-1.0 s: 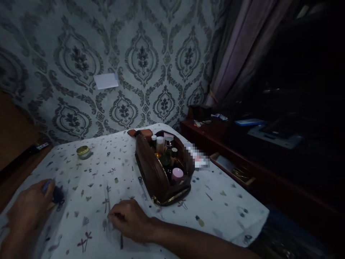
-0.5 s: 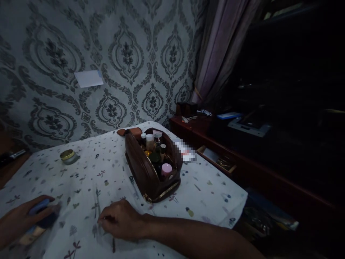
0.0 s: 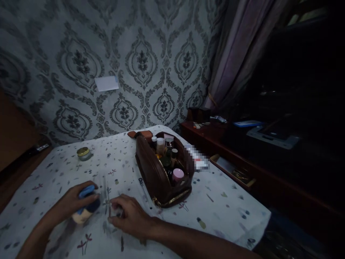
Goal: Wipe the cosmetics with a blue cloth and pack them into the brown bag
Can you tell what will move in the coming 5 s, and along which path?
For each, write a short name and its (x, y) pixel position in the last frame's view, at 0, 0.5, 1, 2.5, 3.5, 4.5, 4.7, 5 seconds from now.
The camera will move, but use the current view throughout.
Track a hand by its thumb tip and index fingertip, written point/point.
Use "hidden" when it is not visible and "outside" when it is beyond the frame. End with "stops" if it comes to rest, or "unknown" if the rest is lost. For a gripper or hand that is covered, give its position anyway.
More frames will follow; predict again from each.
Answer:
blue cloth: hidden (103, 188) (109, 195) (109, 189) (107, 197) (105, 193) stops
cream jar with dark blue lid: hidden (115, 196) (120, 195) (121, 190) (118, 197) (117, 193) stops
right hand: (107, 223)/(107, 205) (115, 199)/(118, 183) (117, 203)/(120, 183) (119, 191)/(121, 187) (118, 189)/(117, 187) (115, 198)/(119, 182) (114, 202)/(118, 184) (115, 204)/(117, 184)

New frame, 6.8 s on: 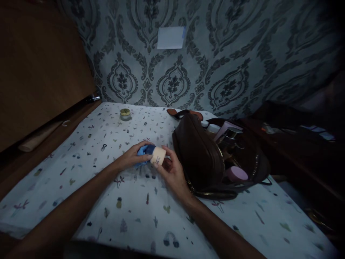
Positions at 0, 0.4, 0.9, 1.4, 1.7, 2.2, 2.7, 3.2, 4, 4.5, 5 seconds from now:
cream jar with dark blue lid: (156, 155) (156, 156) (156, 156) (157, 157) (158, 155) (154, 161) (155, 163) (151, 161) (154, 154) (153, 158) (157, 161)
left hand: (153, 156)/(154, 147) (154, 161)/(155, 147) (154, 164)/(157, 146) (154, 155)/(155, 149) (154, 152)/(154, 144) (153, 147)/(156, 146) (152, 151)/(156, 150) (148, 146)/(151, 147) (156, 156)/(151, 140) (152, 167)/(155, 142) (156, 167)/(162, 152)
right hand: (155, 163)/(161, 148) (159, 157)/(162, 150) (162, 154)/(159, 156) (159, 156)/(160, 153) (160, 156)/(162, 151) (155, 169)/(152, 156) (153, 162)/(157, 160) (149, 166)/(156, 157) (156, 160)/(155, 157) (155, 160)/(157, 151) (160, 156)/(161, 157)

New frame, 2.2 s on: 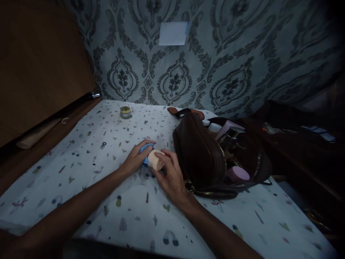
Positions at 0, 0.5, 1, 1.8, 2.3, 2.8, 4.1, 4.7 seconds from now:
blue cloth: (146, 152) (145, 153) (142, 149) (144, 148) (143, 151) (148, 155) (158, 152) (216, 140)
cream jar with dark blue lid: (155, 160) (155, 162) (152, 159) (155, 153) (153, 156) (157, 160) (171, 149) (244, 119)
left hand: (154, 145)/(156, 145) (152, 149)/(156, 149) (149, 145)/(152, 145) (156, 155)/(151, 138) (153, 165)/(156, 141) (156, 166)/(162, 151) (177, 123)/(168, 141) (228, 137)/(226, 138)
right hand: (155, 167)/(153, 155) (154, 160)/(158, 159) (150, 165)/(157, 156) (156, 159)/(155, 156) (156, 159)/(157, 150) (160, 155)/(161, 156) (183, 163)/(177, 137) (249, 127)/(255, 109)

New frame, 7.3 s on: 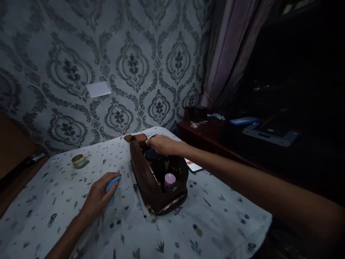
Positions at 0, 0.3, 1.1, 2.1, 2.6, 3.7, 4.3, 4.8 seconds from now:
blue cloth: (112, 185) (92, 178) (79, 164) (61, 204) (64, 241) (90, 238) (93, 234) (86, 244)
glass jar with gold lid: (79, 161) (79, 161) (82, 160) (69, 203) (78, 226) (106, 226) (108, 225) (104, 229)
left hand: (118, 181)/(121, 177) (96, 175)/(98, 173) (84, 153)/(81, 151) (70, 190)/(72, 192) (70, 210)/(71, 223) (95, 220)/(106, 208) (99, 207)/(99, 218) (96, 205)/(93, 221)
right hand: (154, 147)/(150, 149) (152, 147)/(147, 149) (107, 227)/(96, 236) (114, 205)/(112, 206) (102, 236)/(98, 234) (101, 239)/(105, 204) (104, 240)/(104, 214) (101, 246)/(98, 218)

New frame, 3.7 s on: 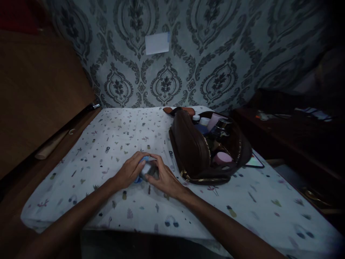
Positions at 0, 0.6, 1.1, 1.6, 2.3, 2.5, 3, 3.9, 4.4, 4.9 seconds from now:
blue cloth: (140, 171) (141, 170) (136, 174) (140, 163) (139, 159) (143, 163) (140, 166) (143, 162) stops
glass jar with gold lid: (149, 170) (148, 168) (145, 170) (146, 164) (145, 166) (150, 161) (148, 167) (151, 161) stops
left hand: (145, 161)/(151, 158) (147, 154)/(145, 162) (145, 152)/(141, 162) (147, 164)/(149, 152) (133, 149)/(144, 152) (142, 153)/(148, 148) (144, 156)/(145, 161) (153, 177)/(152, 149) (149, 171)/(150, 153) (147, 166)/(152, 154)
right hand: (145, 176)/(149, 155) (145, 178)/(148, 162) (145, 180)/(144, 162) (147, 171)/(148, 160) (142, 181)/(145, 157) (146, 174)/(150, 154) (144, 180)/(148, 157) (149, 166)/(153, 154) (151, 161)/(152, 158) (152, 162)/(153, 154)

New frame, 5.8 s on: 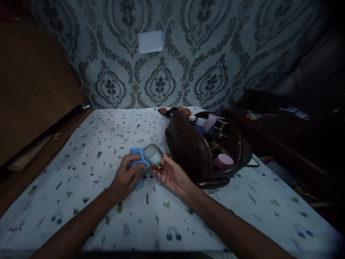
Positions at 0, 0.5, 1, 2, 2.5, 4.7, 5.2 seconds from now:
blue cloth: (138, 158) (132, 170) (134, 172) (142, 172) (139, 186) (135, 161) (131, 167)
glass jar with gold lid: (154, 156) (148, 167) (148, 165) (151, 168) (145, 174) (138, 176) (141, 174)
left hand: (140, 169)/(147, 166) (133, 157)/(135, 155) (137, 160)/(140, 152) (145, 170)/(149, 161) (142, 161)/(142, 165) (137, 158)/(136, 160) (137, 153)/(135, 156)
right hand: (161, 151)/(155, 159) (155, 160)/(153, 160) (152, 165)/(152, 156) (145, 178)/(150, 156) (141, 190)/(146, 165) (136, 196)/(139, 163) (140, 191)/(144, 161)

